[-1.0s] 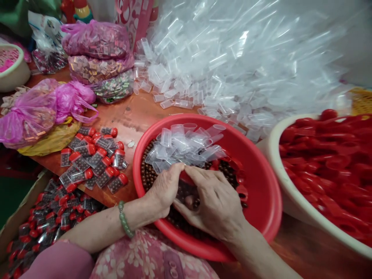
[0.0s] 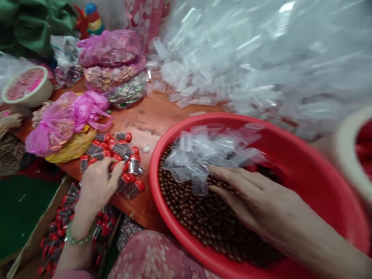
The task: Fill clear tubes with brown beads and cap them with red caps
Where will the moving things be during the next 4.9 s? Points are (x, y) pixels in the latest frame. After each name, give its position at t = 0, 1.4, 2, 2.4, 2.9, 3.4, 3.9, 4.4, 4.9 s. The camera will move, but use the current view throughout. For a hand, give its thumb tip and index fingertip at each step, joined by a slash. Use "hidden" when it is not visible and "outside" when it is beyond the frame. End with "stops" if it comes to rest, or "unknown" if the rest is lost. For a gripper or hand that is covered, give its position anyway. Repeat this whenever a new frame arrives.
clear plastic tube: (199, 183) (205, 220) (223, 209) (225, 212) (213, 191) (216, 204) (211, 201) (214, 195) (205, 193)
red cap: hidden hidden hidden hidden hidden (273, 206) (281, 223) (279, 181) (271, 192)
left hand: (121, 164)/(118, 167) (183, 176)/(184, 178) (234, 214)/(250, 213) (233, 216)/(243, 209) (234, 206)/(233, 198) (246, 229)/(238, 218) (235, 222)/(234, 214) (252, 211)/(229, 199) (241, 206)/(220, 196)
right hand: (214, 185)/(203, 171) (198, 204)/(204, 207) (210, 199)/(211, 207) (261, 189)/(249, 195) (250, 177)/(240, 176) (242, 214)/(228, 200) (243, 231)/(244, 228) (263, 178)/(238, 160) (255, 195)/(238, 173)

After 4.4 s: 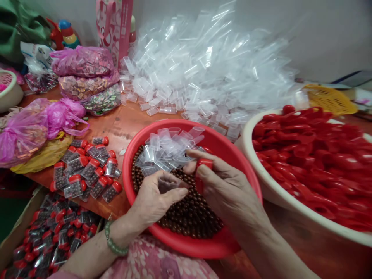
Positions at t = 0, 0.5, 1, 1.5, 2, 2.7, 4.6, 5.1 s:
clear plastic tube: (170, 184) (164, 184) (167, 184) (169, 187) (170, 183) (168, 185) (164, 201) (88, 174)
red cap: (203, 166) (201, 174) (185, 187) (195, 179) (183, 166) (172, 174) (170, 185) (90, 164)
left hand: (192, 191)/(181, 186) (186, 189)/(174, 184) (179, 190)/(175, 183) (193, 194)/(183, 188) (194, 201)/(183, 184) (191, 196)/(176, 201) (159, 170)/(174, 197) (99, 166)/(94, 155)
right hand: (193, 164)/(183, 155) (192, 178)/(183, 164) (182, 191)/(166, 181) (197, 177)/(198, 172) (187, 161)/(186, 159) (175, 175)/(171, 172) (171, 208)/(173, 172) (172, 183)/(165, 180)

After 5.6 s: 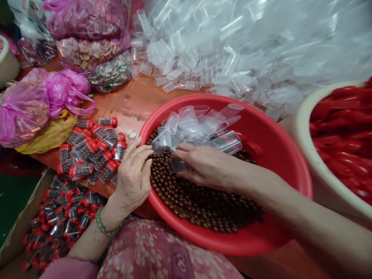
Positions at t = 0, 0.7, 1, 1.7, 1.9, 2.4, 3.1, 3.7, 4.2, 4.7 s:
clear plastic tube: (179, 164) (170, 174) (196, 179) (202, 180) (197, 174) (188, 162) (183, 160) (194, 177) (189, 169) (186, 169)
red cap: hidden hidden hidden hidden hidden hidden hidden (240, 163) (228, 180) (214, 166)
left hand: (150, 161)/(158, 153) (149, 164)/(158, 154) (192, 193)/(191, 158) (203, 187)/(205, 176) (200, 181)/(199, 174) (199, 173)/(198, 159) (193, 166)/(196, 162) (213, 183)/(211, 179) (212, 174)/(202, 164) (205, 173)/(206, 167)
right hand: (182, 170)/(178, 165) (167, 186)/(162, 172) (195, 197)/(182, 177) (215, 193)/(212, 185) (213, 185)/(215, 184) (232, 184)/(223, 181) (234, 160)/(235, 159) (258, 155)/(250, 155) (239, 177)/(233, 179) (211, 174)/(213, 159)

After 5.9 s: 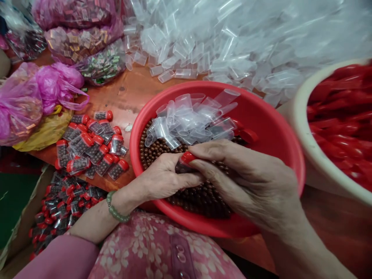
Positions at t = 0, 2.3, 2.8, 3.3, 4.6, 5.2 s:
clear plastic tube: hidden hidden (215, 128) (209, 155) (175, 169) (203, 172)
left hand: (231, 186)/(199, 183) (111, 177)/(114, 164) (182, 151)/(183, 139) (208, 165)/(204, 160) (175, 151)/(178, 138) (207, 184)/(214, 157)
right hand: (193, 163)/(187, 160) (235, 134)/(220, 121) (203, 134)/(205, 133) (213, 167)/(202, 146) (176, 176)/(165, 167) (204, 189)/(193, 182)

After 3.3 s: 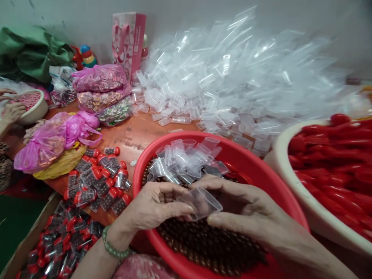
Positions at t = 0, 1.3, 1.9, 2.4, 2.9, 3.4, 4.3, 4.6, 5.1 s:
clear plastic tube: (201, 204) (179, 211) (200, 219) (191, 217) (188, 211) (183, 197) (179, 193) (181, 201) (174, 191)
left hand: (199, 213)/(199, 207) (175, 194)/(178, 181) (204, 232)/(209, 204) (203, 229)/(207, 230) (203, 226)/(206, 218) (202, 215)/(204, 207) (195, 203)/(192, 194) (198, 214)/(195, 202) (189, 201)/(185, 194)
right hand: (203, 216)/(193, 195) (180, 219)/(169, 207) (199, 237)/(192, 229) (201, 233)/(196, 223) (219, 230)/(213, 213) (249, 201)/(241, 199) (253, 183)/(246, 185) (252, 196)/(250, 196) (251, 197)/(245, 193)

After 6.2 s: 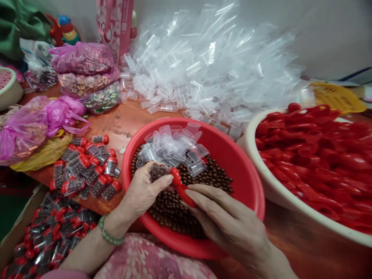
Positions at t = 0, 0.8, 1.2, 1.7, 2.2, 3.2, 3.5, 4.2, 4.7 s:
clear plastic tube: (159, 174) (163, 177) (166, 179) (167, 188) (168, 204) (171, 189) (172, 187) (170, 182) (164, 179)
red cap: (184, 191) (186, 182) (181, 177) (197, 169) (184, 202) (179, 179) (178, 178) (174, 172) (168, 167)
left hand: (177, 176)/(170, 174) (181, 183)/(177, 179) (188, 190)/(183, 181) (184, 205)/(185, 196) (183, 232)/(177, 220) (193, 198)/(190, 192) (192, 199)/(187, 194) (191, 190)/(188, 185) (177, 179)/(173, 189)
right hand: (194, 200)/(181, 196) (187, 187)/(181, 183) (181, 180)/(182, 158) (200, 176)/(186, 157) (188, 204)/(171, 194) (184, 180)/(179, 170) (180, 184)/(177, 174) (177, 174)/(179, 170) (158, 193)/(165, 167)

